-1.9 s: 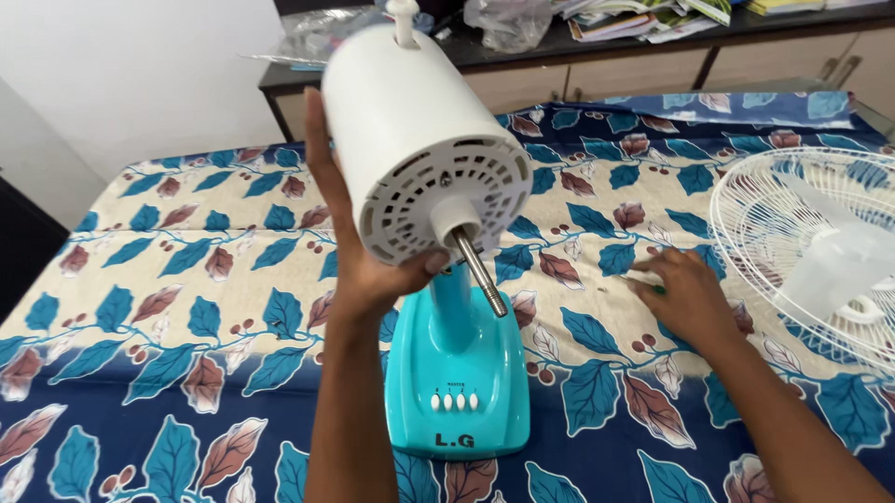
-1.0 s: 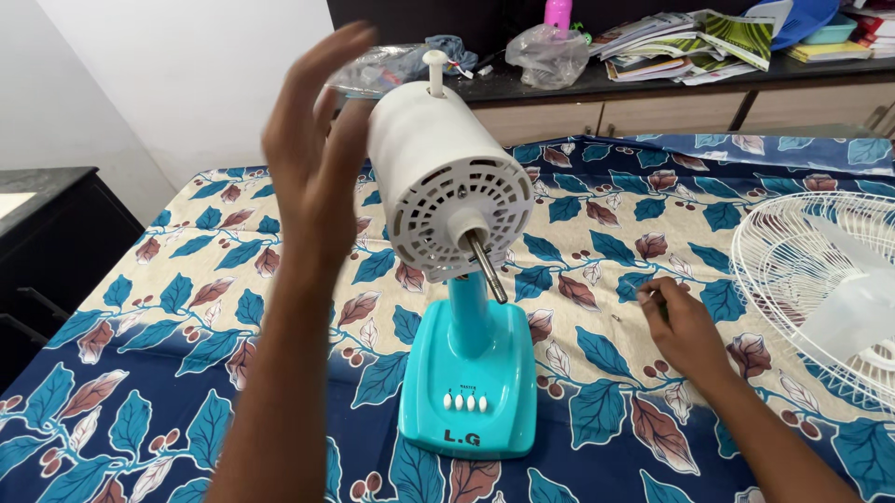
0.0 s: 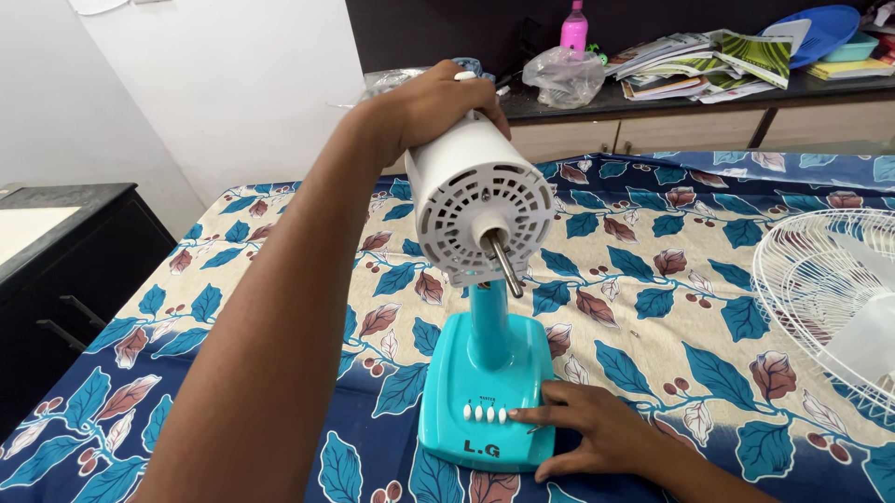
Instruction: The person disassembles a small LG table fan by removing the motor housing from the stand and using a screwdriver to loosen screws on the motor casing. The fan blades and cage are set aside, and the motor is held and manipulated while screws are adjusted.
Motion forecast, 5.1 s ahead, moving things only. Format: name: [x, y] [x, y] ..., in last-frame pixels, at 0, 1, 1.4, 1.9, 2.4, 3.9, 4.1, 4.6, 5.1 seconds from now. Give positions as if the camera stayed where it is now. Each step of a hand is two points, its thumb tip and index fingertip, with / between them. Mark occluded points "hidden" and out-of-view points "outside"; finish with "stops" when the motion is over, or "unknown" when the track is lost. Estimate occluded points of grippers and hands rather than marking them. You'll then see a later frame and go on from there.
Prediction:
table fan with white motor housing: [478, 198] [475, 194] [473, 188] [473, 186] [470, 190] [467, 192] [464, 193] [461, 183] [468, 178]
green-handled screwdriver: hidden hidden hidden hidden hidden [603, 307] [597, 242] [596, 224] [598, 225]
left hand: [499, 114]/[495, 131] [462, 97]/[460, 33] [471, 286]/[383, 140] [482, 281]/[390, 134] [461, 283]/[396, 136] [459, 234]/[383, 143] [457, 235]/[384, 144] [440, 230]/[376, 135] [440, 211]/[389, 124]
right hand: [543, 485]/[514, 416] [542, 484]/[514, 416] [541, 482]/[512, 415] [542, 483]/[513, 413] [544, 480]/[515, 412] [553, 291]/[560, 252] [535, 216]/[539, 177] [532, 197]/[533, 173] [535, 197]/[534, 182]

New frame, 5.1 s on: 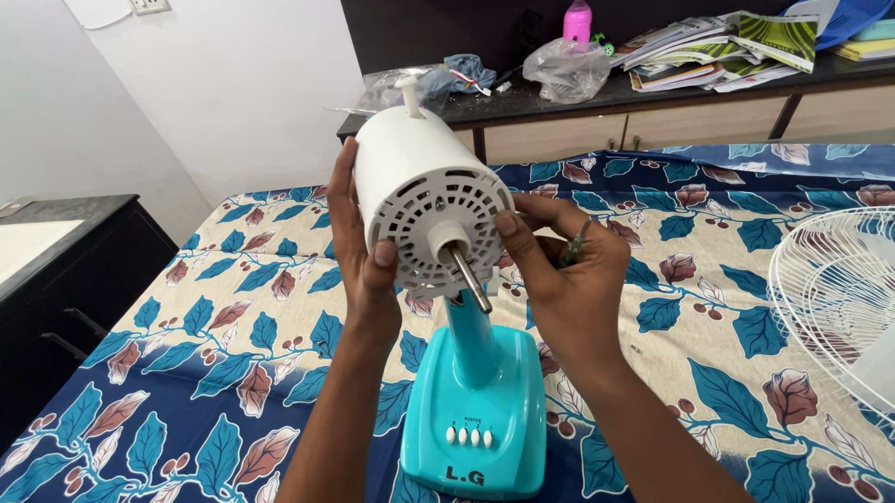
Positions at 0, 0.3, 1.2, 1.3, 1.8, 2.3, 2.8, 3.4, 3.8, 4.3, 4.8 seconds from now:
table fan with white motor housing: [434, 201] [434, 202] [419, 212] [420, 212] [426, 217] [435, 220] [432, 227] [428, 223] [432, 216] [438, 205] [435, 204]
green-handled screwdriver: [572, 250] [578, 249] [557, 255] [560, 252] [573, 218] [554, 279] [553, 306] [563, 316] [572, 320] [572, 337] [557, 346]
left hand: [391, 244]/[349, 146] [384, 240]/[355, 147] [472, 309]/[328, 201] [493, 302]/[334, 210] [500, 305]/[316, 230] [498, 295]/[404, 208] [495, 314]/[404, 217] [485, 308]/[406, 204] [487, 299]/[405, 185] [481, 281]/[409, 164] [485, 284]/[409, 169]
right hand: [503, 221]/[505, 203] [501, 224]/[505, 205] [493, 230]/[493, 197] [495, 228]/[496, 195] [561, 254]/[576, 195] [530, 291]/[514, 220] [533, 319]/[534, 283] [553, 319]/[547, 295] [563, 325]/[556, 299] [559, 342]/[554, 319] [541, 360]/[536, 333]

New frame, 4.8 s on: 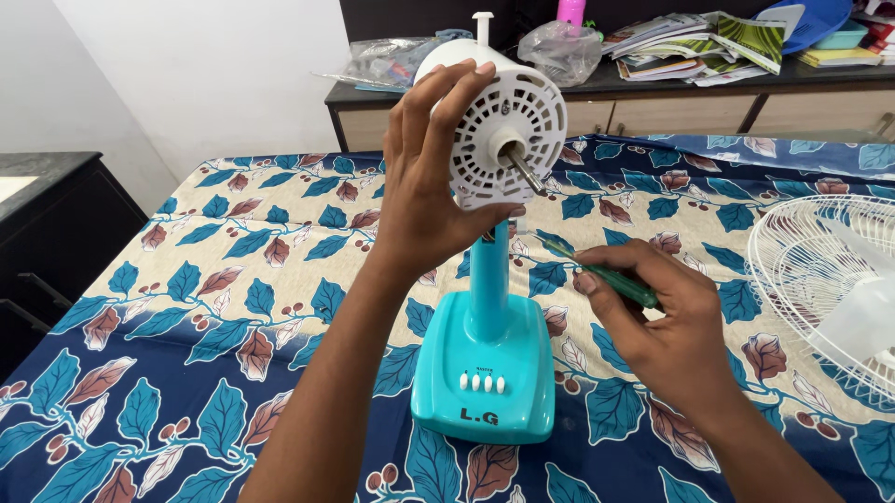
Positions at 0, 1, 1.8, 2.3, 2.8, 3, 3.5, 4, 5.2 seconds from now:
green-handled screwdriver: [601, 271] [634, 341] stops
small metal screw: hidden [635, 312] [620, 283] [609, 261] [548, 159] [540, 158] [535, 155] [535, 154] [540, 169]
left hand: [526, 218]/[486, 82] [529, 217]/[488, 82] [528, 219]/[484, 89] [527, 219]/[481, 89] [526, 222]/[480, 93] [524, 222]/[480, 98] [527, 225]/[481, 99] [524, 226]/[480, 101] [530, 227]/[487, 118]
right hand: [584, 285]/[579, 261] [658, 321]/[654, 309] [635, 315]/[638, 313] [613, 274]/[612, 263] [551, 175]/[552, 149] [545, 171]/[547, 153] [533, 167]/[543, 150] [533, 168]/[544, 152] [539, 176]/[547, 124]

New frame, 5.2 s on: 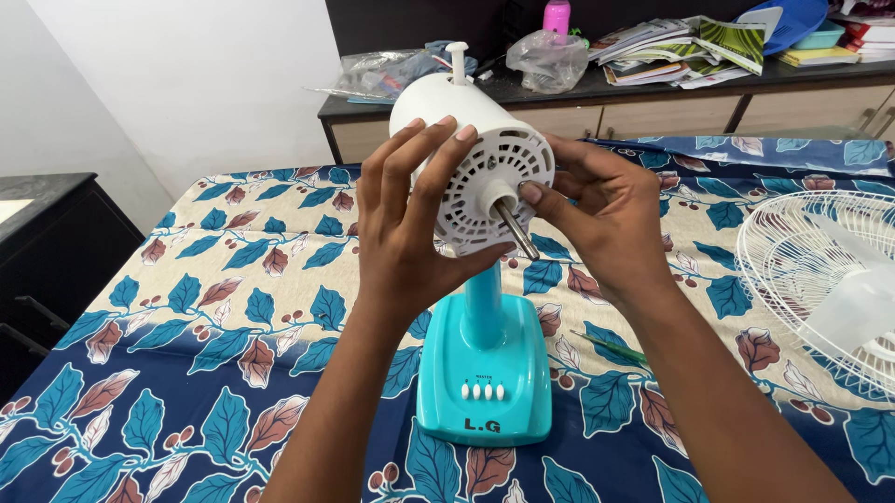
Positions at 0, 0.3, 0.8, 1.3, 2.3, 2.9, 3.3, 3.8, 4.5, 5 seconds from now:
green-handled screwdriver: [614, 348] [614, 348] [613, 346] [642, 255] [590, 237] [582, 238] [584, 238] [573, 235] [561, 225] [573, 231]
right hand: [523, 193]/[528, 141] [569, 182]/[559, 153] [624, 360]/[633, 348] [666, 280]/[662, 255] [597, 256]/[608, 232] [588, 262]/[600, 230] [573, 248]/[594, 216] [570, 248]/[590, 217] [573, 239]/[585, 214] [560, 245]/[581, 217]

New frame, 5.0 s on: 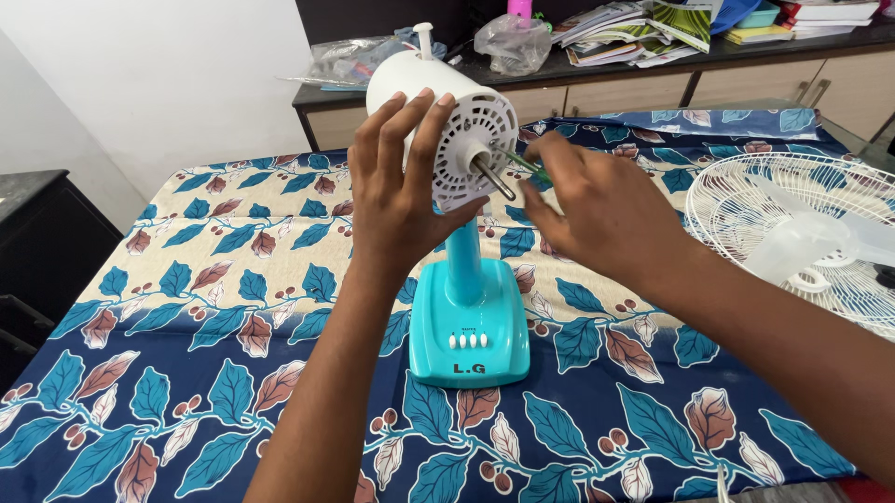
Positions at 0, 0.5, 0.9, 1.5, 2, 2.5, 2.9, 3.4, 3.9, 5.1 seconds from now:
green-handled screwdriver: [534, 169] [518, 163] [529, 163] [527, 161] [522, 160] [521, 163] [512, 161] [521, 161] [518, 160] [524, 167]
left hand: [487, 199]/[446, 107] [488, 206]/[406, 148] [482, 198]/[403, 147] [481, 198]/[397, 151] [481, 201]/[404, 152] [478, 202]/[396, 158] [479, 202]/[397, 155] [479, 201]/[396, 154] [479, 201]/[406, 153] [482, 200]/[460, 173]
right hand: [527, 190]/[543, 166] [552, 185]/[539, 154] [526, 169]/[520, 176] [526, 165]/[521, 178] [535, 181]/[535, 160] [529, 166]/[518, 186] [545, 195]/[538, 163] [529, 166]/[517, 179] [522, 181]/[529, 171] [527, 178]/[518, 189]

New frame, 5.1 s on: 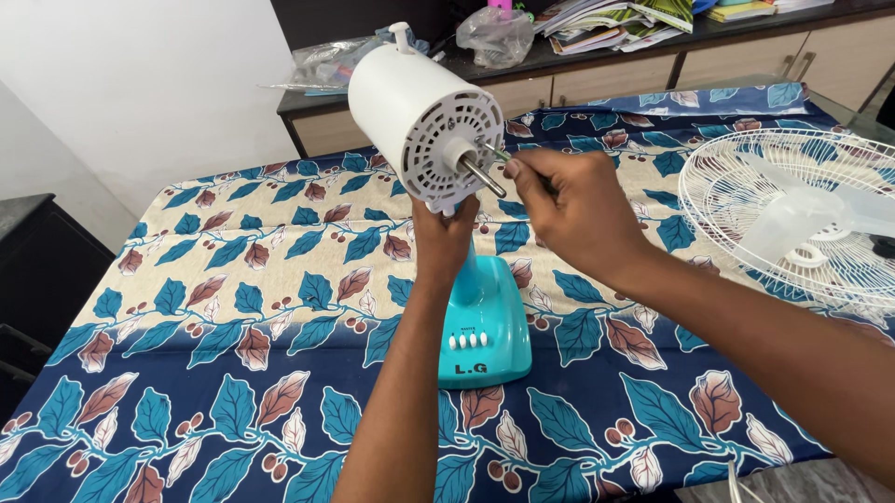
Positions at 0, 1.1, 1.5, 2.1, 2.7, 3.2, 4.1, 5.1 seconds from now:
green-handled screwdriver: [509, 161] [511, 159] [529, 165] [508, 160] [515, 168] [527, 172] [503, 152] [506, 154]
right hand: [513, 171]/[505, 183] [510, 171]/[507, 165] [521, 168]/[519, 168] [515, 166]/[506, 184] [516, 184]/[515, 160] [518, 181]/[517, 157] [519, 184]/[517, 151] [520, 179]/[515, 149]

